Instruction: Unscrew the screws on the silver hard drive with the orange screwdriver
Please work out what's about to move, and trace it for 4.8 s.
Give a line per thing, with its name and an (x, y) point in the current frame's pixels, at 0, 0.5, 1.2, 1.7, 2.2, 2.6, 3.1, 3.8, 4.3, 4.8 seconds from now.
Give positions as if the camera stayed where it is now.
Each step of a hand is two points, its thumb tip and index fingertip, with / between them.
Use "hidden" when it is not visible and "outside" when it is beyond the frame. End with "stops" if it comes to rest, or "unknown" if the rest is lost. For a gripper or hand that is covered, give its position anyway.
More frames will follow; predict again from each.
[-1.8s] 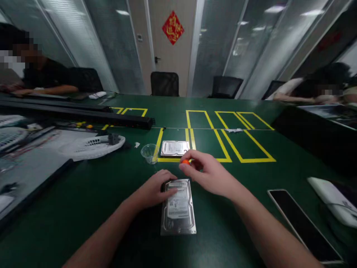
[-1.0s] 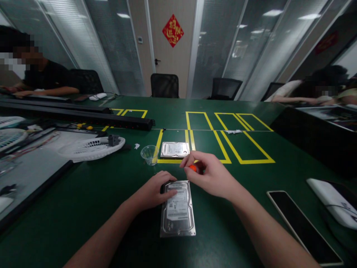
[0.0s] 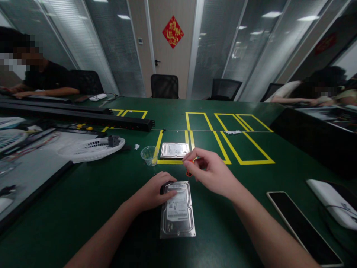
right hand: (185, 163)/(187, 167) (186, 160)/(185, 164) (189, 160)/(189, 159) (190, 155)/(185, 157) (189, 161)/(189, 161) (188, 158)/(185, 161) (186, 165)/(188, 164) (185, 165)/(183, 166) (184, 165)/(182, 164) (186, 161)/(184, 163)

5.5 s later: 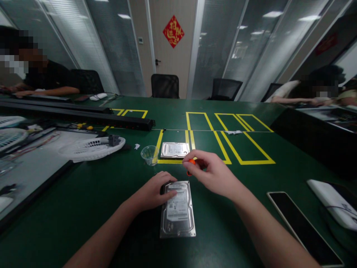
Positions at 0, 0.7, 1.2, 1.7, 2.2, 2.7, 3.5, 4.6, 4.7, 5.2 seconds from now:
right hand: (185, 164)/(184, 167) (187, 160)/(185, 163) (186, 163)/(188, 164) (185, 164)/(188, 164) (183, 167)/(185, 167) (187, 166)/(185, 165) (185, 161)/(181, 166) (184, 165)/(184, 168) (184, 167)/(186, 169) (186, 169)/(193, 171)

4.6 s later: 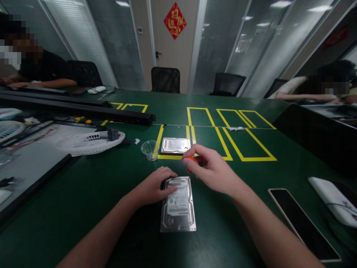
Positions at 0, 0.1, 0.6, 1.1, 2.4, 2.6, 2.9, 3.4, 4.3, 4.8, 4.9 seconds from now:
right hand: (186, 161)/(186, 164) (186, 163)/(187, 165) (187, 165)/(195, 167) (187, 158)/(187, 165) (190, 163)/(186, 165) (190, 163)/(185, 165) (189, 162)/(186, 164) (189, 158)/(184, 160) (189, 161)/(189, 162) (186, 163)/(187, 164) (185, 164)/(185, 166)

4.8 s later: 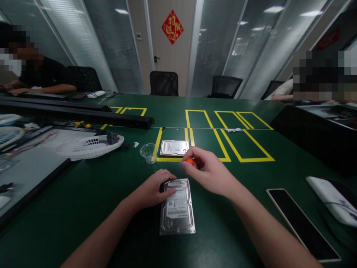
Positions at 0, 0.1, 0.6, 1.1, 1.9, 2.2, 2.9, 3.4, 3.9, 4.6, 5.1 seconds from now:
right hand: (184, 165)/(185, 166) (182, 166)/(183, 167) (179, 170)/(180, 173) (183, 167)/(182, 168) (186, 155)/(183, 162) (185, 158)/(187, 163) (187, 155)/(185, 157) (185, 155)/(185, 161) (186, 156)/(188, 160) (191, 153)/(184, 152) (189, 157)/(186, 155)

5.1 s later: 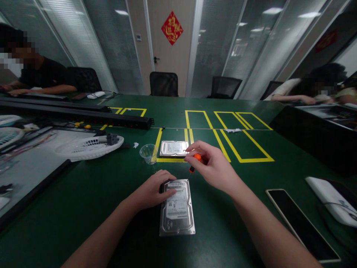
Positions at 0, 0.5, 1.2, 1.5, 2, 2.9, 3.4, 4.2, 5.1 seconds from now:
right hand: (188, 157)/(186, 155) (188, 155)/(184, 157) (185, 159)/(186, 163) (190, 153)/(183, 156) (188, 160)/(188, 159) (187, 160)/(189, 161) (186, 155)/(183, 160) (186, 159)/(186, 161) (188, 159)/(186, 157)

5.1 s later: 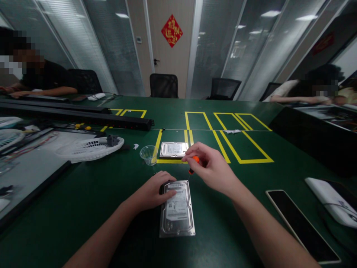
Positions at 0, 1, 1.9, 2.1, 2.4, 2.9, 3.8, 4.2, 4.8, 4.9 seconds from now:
right hand: (188, 160)/(186, 158) (188, 162)/(188, 160) (179, 167)/(182, 172) (183, 166)/(183, 170) (180, 167)/(180, 171) (185, 160)/(180, 163) (184, 165)/(182, 164) (184, 167)/(186, 168) stops

